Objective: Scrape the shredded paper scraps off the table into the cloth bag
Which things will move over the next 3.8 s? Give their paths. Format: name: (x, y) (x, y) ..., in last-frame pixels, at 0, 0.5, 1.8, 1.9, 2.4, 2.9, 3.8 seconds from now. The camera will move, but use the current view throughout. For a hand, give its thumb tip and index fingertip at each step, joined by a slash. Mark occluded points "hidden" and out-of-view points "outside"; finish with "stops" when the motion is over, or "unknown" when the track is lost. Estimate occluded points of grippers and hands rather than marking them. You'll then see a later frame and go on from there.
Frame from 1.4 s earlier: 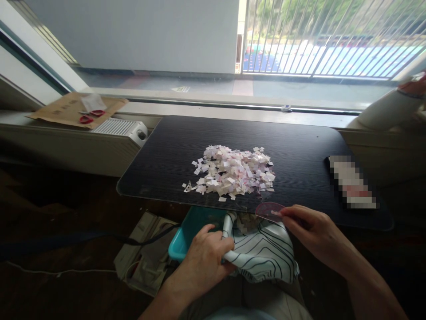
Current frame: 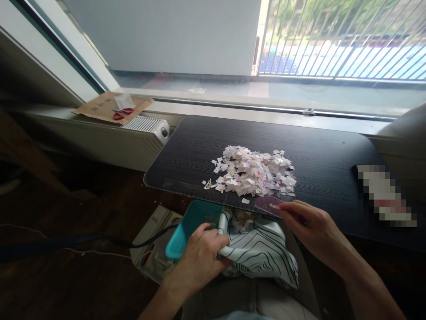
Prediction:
translucent pink plastic scraper: (269, 205) (262, 217) (277, 196) (277, 194) (283, 198) (283, 200) (284, 195)
pale cloth bag with black lines: (259, 249) (259, 250) (283, 262) (283, 262) (283, 263) (282, 261) (278, 258)
left hand: (223, 253)/(225, 254) (225, 255)/(226, 255) (253, 273)/(249, 266) (252, 273)/(249, 266) (251, 273)/(249, 266) (250, 271)/(247, 266) (247, 268)/(246, 265)
right hand: (280, 214)/(276, 214) (276, 222)/(271, 227) (286, 203)/(280, 203) (286, 203)/(279, 202) (293, 206)/(287, 205) (297, 208)/(291, 207) (295, 203)/(289, 203)

